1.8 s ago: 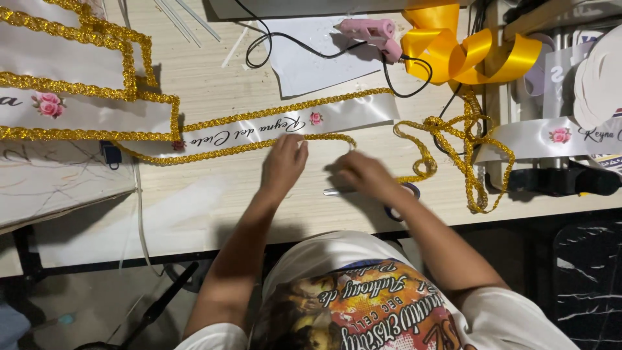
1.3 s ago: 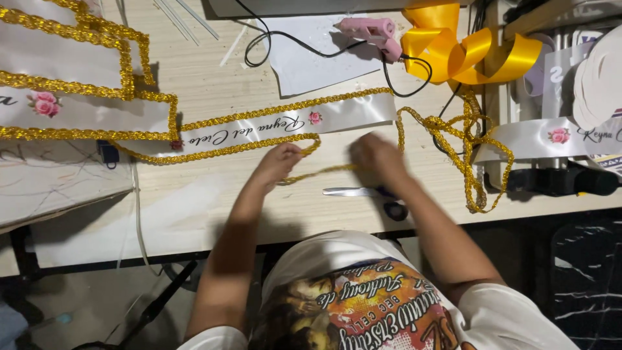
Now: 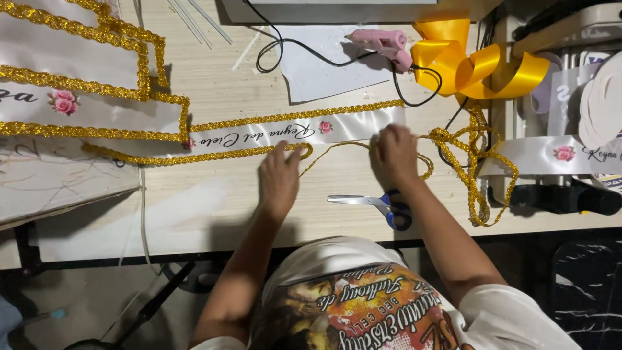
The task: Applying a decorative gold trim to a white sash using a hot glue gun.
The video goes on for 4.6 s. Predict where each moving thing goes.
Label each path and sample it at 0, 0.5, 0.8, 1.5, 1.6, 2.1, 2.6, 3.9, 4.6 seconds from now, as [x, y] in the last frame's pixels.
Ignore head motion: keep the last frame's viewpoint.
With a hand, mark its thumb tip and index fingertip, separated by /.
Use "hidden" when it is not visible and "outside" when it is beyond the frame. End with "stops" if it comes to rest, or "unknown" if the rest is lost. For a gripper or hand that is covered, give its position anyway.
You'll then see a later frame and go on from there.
pink hot glue gun: [386, 44] [386, 44] [382, 38] [420, 26] [442, 34] [378, 113] [424, 59] [335, 118] [338, 119]
gold glitter trim: [367, 147] [374, 171] [376, 166] [375, 174] [376, 173] [376, 166] [377, 157] [340, 155] [339, 155]
left hand: [292, 166]/[291, 146] [316, 158]/[310, 153] [318, 168]/[307, 168] [319, 163]/[315, 156] [319, 155]/[316, 149] [315, 149]/[310, 142] [313, 147]/[313, 141] [301, 146]/[305, 135] [302, 147]/[305, 136]
right hand: [375, 141]/[380, 135] [399, 98]/[410, 90] [386, 57]/[396, 37] [410, 53]/[423, 29] [425, 63]/[438, 42] [386, 120]/[394, 99] [413, 76]/[425, 50] [340, 131]/[343, 119] [344, 131]/[351, 121]

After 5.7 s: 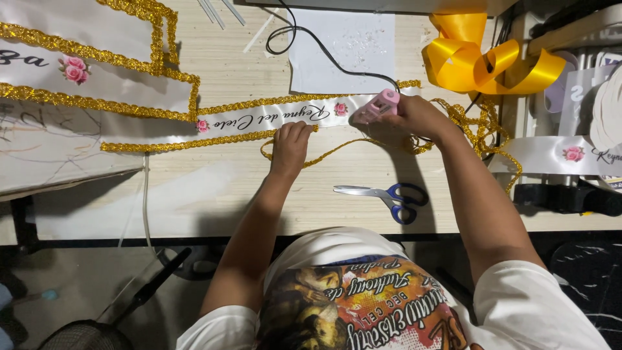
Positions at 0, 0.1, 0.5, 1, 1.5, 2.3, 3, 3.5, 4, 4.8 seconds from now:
pink hot glue gun: [379, 106] [383, 106] [393, 105] [409, 90] [393, 46] stops
gold glitter trim: [374, 142] [375, 141] [377, 142] [379, 143] [377, 139] [365, 137] [349, 141] [381, 115] [383, 112] [385, 111]
right hand: [382, 121]/[387, 110] [386, 120]/[392, 111] [396, 118]/[401, 106] [407, 103]/[417, 92] [392, 64]/[392, 48] [316, 169]/[316, 165] [346, 148]/[350, 144] [383, 113]/[385, 111] [387, 112]/[390, 109] [385, 111]/[390, 106]

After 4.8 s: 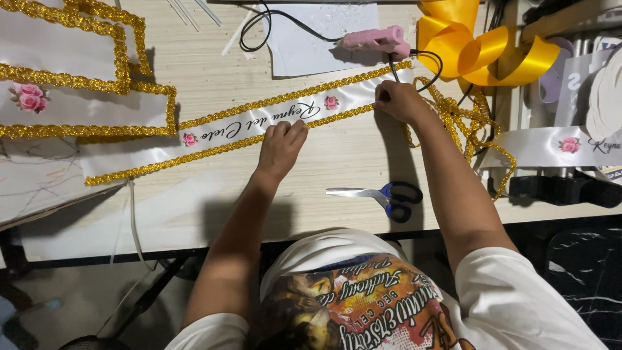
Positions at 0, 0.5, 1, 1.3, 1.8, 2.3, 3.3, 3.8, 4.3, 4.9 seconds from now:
gold glitter trim: [371, 108] [372, 108] [369, 109] [391, 104] stops
right hand: [374, 105]/[379, 100] [374, 108]/[386, 102] [374, 108]/[376, 104] [346, 124]/[348, 118] [326, 141]/[321, 128] [364, 130]/[364, 118] [365, 130]/[363, 108] [357, 130]/[355, 111] [362, 127]/[360, 110] [317, 149]/[315, 131]

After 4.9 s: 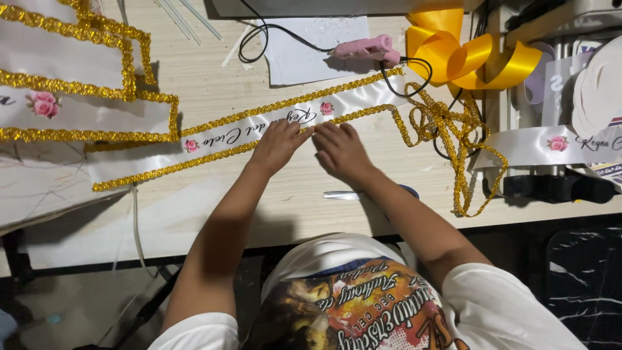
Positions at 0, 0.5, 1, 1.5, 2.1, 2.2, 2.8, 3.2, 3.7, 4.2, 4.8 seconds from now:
white Reyna del Cielo sash: [258, 129] [258, 129] [258, 129] [258, 129] [258, 129] [258, 129] [258, 129] [258, 129] [258, 129] [261, 131] [215, 138]
gold glitter trim: [389, 107] [389, 107] [389, 107] [389, 107] [389, 107] [389, 107] [389, 107] [389, 107] [389, 107] [389, 107] [362, 134]
left hand: [293, 140]/[313, 128] [295, 140]/[314, 130] [294, 140]/[315, 130] [293, 140]/[314, 131] [295, 140]/[315, 131] [294, 139]/[314, 130] [294, 138]/[314, 128] [291, 139]/[313, 131] [293, 140]/[307, 130] [190, 172]/[171, 169] [91, 180]/[87, 168]
right hand: [319, 152]/[317, 134] [342, 144]/[342, 123] [358, 136]/[364, 113] [366, 130]/[366, 113] [369, 124]/[368, 110] [375, 117]/[372, 108] [330, 146]/[324, 127] [362, 132]/[363, 113] [361, 130]/[362, 112] [362, 124]/[362, 112] [323, 144]/[321, 134]

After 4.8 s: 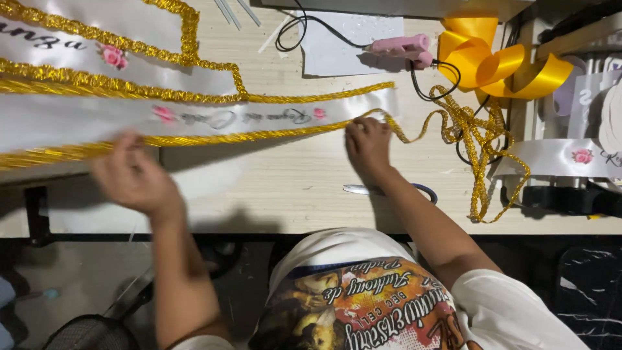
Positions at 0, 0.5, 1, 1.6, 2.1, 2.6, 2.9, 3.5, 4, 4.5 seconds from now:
white Reyna del Cielo sash: [248, 118] [219, 108] [224, 110] [237, 109] stops
gold glitter trim: [394, 126] [375, 128] [396, 129] [384, 136] [399, 138] [407, 136] [407, 136] [407, 136] [402, 138] [412, 126]
left hand: [129, 144]/[128, 130] [189, 156]/[176, 147] [300, 141]/[307, 128] [312, 137]/[318, 127] [313, 137]/[322, 127] [312, 136]/[320, 127] [311, 137]/[320, 128] [308, 142]/[318, 131] [312, 141]/[317, 130] [314, 130]/[322, 122]
right hand: [348, 136]/[347, 126] [312, 138]/[308, 126] [348, 131]/[348, 123] [382, 138]/[386, 132] [341, 135]/[337, 122] [419, 157]/[408, 151] [426, 200]/[415, 195] [377, 166]/[370, 158] [352, 134]/[352, 128] [371, 129]/[376, 121]

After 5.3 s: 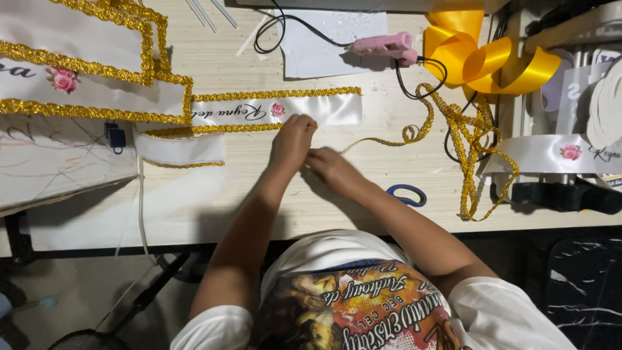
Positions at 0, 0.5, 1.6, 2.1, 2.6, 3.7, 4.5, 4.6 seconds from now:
pink hot glue gun: [389, 47] [381, 44] [340, 103] [337, 102] [346, 103] [386, 103] [400, 28] [388, 26]
gold glitter trim: [369, 140] [366, 140] [343, 141] [343, 139] [343, 140] [360, 135] [368, 129] [367, 129]
left hand: [317, 131]/[312, 126] [310, 134]/[314, 130] [305, 131]/[309, 125] stops
right hand: [317, 165]/[312, 155] [394, 58]/[399, 38] [350, 111]/[349, 98] [345, 111]/[346, 100] [355, 112]/[355, 101] [390, 113]/[391, 103] [398, 50]/[403, 34] [387, 44]/[392, 28]

